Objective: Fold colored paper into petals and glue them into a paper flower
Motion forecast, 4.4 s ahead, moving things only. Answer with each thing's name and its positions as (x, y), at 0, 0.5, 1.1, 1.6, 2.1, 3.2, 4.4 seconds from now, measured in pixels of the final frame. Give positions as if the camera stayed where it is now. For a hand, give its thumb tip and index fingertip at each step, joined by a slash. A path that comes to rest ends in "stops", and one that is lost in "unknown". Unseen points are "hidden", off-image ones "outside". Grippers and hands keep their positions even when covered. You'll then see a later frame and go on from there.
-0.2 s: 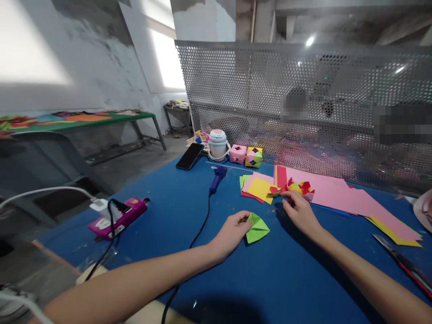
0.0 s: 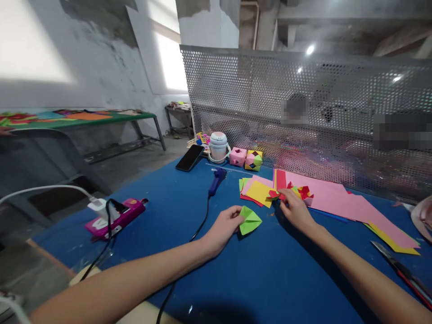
green folded paper petal: (249, 221) (248, 219) (253, 231) (297, 211) stops
small red folded paper petal: (273, 195) (276, 200) (310, 218) stops
yellow square paper sheet: (260, 193) (260, 193) (260, 193) (260, 193) (260, 193) (260, 200) (258, 211)
left hand: (248, 219)/(252, 214) (247, 221)/(249, 214) (254, 232)/(260, 223) (254, 231)/(259, 228) (258, 231)/(259, 234) (256, 227)/(250, 240) (262, 248)/(244, 260)
right hand: (283, 201)/(277, 193) (283, 205)/(279, 205) (261, 228)/(258, 228) (295, 202)/(296, 197) (265, 204)/(268, 203) (279, 198)/(278, 204) (271, 208)/(274, 213)

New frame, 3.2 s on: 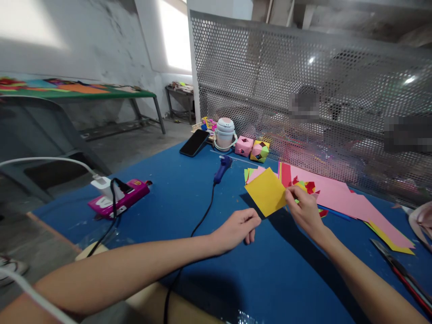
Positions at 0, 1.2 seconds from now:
yellow square paper sheet: (267, 192) (262, 203)
left hand: (263, 218)/(256, 229) (269, 239)/(250, 248)
right hand: (287, 192)/(285, 197) (276, 201)/(278, 205)

